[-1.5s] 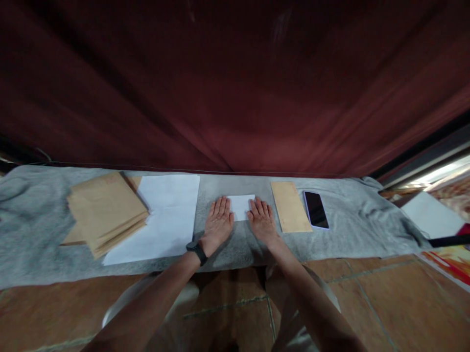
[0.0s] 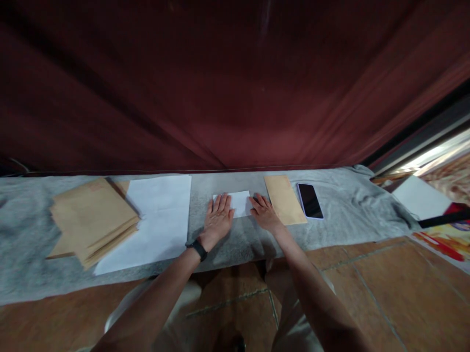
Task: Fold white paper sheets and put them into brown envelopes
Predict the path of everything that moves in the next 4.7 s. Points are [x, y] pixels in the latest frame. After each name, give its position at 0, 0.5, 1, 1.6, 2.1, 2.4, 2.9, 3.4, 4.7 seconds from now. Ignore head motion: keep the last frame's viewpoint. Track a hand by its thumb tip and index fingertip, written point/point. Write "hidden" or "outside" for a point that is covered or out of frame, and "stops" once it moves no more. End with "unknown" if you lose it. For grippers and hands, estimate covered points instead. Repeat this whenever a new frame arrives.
left hand: [232, 211]/[230, 198] [223, 213]/[220, 199] [223, 213]/[220, 200] [239, 211]/[237, 199] [227, 214]/[222, 200] [223, 218]/[223, 204] [217, 220]/[223, 205] [235, 216]/[234, 202] [224, 210]/[222, 202]
right hand: [253, 210]/[250, 198] [249, 206]/[248, 195] [244, 205]/[246, 194] [244, 205]/[245, 195] [246, 206]/[250, 194] [253, 204]/[252, 201] [253, 207]/[254, 208] [246, 199]/[250, 205] [257, 205]/[254, 208]

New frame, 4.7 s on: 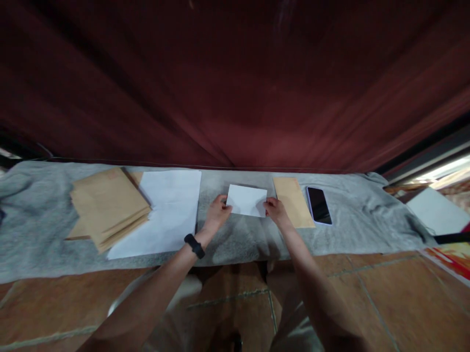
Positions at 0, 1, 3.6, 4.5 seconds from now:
folded white paper: [247, 200] [249, 202] [255, 205] [255, 205]
brown envelope: [110, 199] [110, 199] [171, 176] [222, 190]
left hand: [232, 207]/[230, 199] [253, 228]/[252, 215] [183, 188]/[170, 199] [239, 208]/[233, 208]
right hand: [265, 205]/[261, 208] [251, 205]/[247, 197] [245, 196]/[240, 196] [244, 196]/[241, 196]

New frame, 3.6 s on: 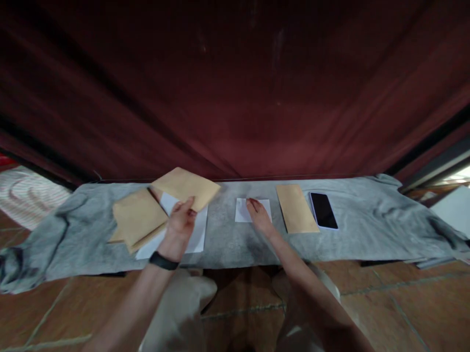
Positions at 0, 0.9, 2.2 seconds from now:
brown envelope: [185, 189] [227, 198] [237, 210]
left hand: [194, 197]/[184, 207] [241, 214]/[237, 214] [235, 224]/[242, 197]
right hand: [248, 203]/[245, 203] [246, 203]/[245, 203] [257, 209]/[255, 206]

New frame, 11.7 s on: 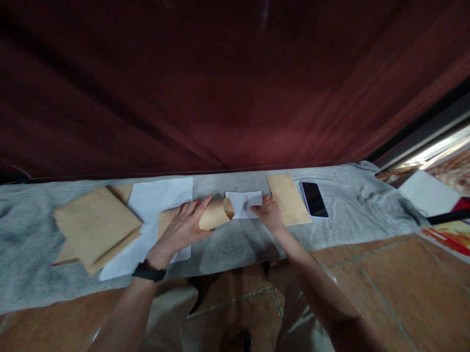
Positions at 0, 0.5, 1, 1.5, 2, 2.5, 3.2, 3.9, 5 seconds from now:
folded white paper: [245, 205] [253, 197] [247, 206] [248, 207] [248, 207] [246, 210] [241, 214] [242, 214] [241, 210]
brown envelope: [196, 217] [195, 217] [195, 218] [197, 216] [201, 215] [204, 215] [212, 213] [216, 212] [222, 191]
left hand: [210, 230]/[210, 196] [209, 228]/[208, 196] [210, 228]/[209, 195] [211, 228]/[210, 194] [214, 229]/[214, 195] [216, 231]/[216, 195] [222, 231]/[223, 195] [228, 228]/[231, 196] [229, 207]/[228, 206]
right hand: [253, 207]/[261, 201] [268, 197]/[267, 197] [264, 201]/[261, 206] [260, 205]/[266, 214] [256, 203]/[261, 215] [255, 206]/[255, 216] [240, 211]/[239, 216] [241, 209]/[239, 217] [241, 205]/[239, 211]

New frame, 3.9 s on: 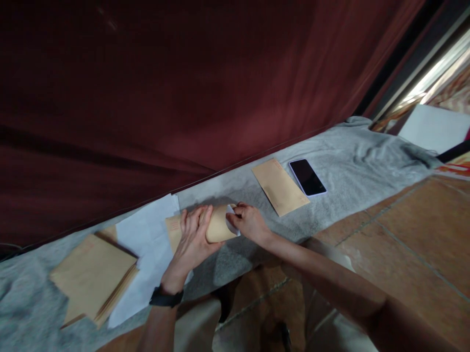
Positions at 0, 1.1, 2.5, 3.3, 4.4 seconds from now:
brown envelope: [202, 228] [203, 204] [216, 202] [217, 202] [222, 207]
left hand: [222, 238]/[211, 206] [216, 217]/[215, 215] [216, 232]/[214, 216] [216, 228]/[214, 216] [220, 234]/[216, 222]
right hand: [229, 215]/[230, 223] [226, 211]/[227, 218] [236, 226]/[229, 221] [236, 222]/[228, 214] [237, 235]/[228, 229]

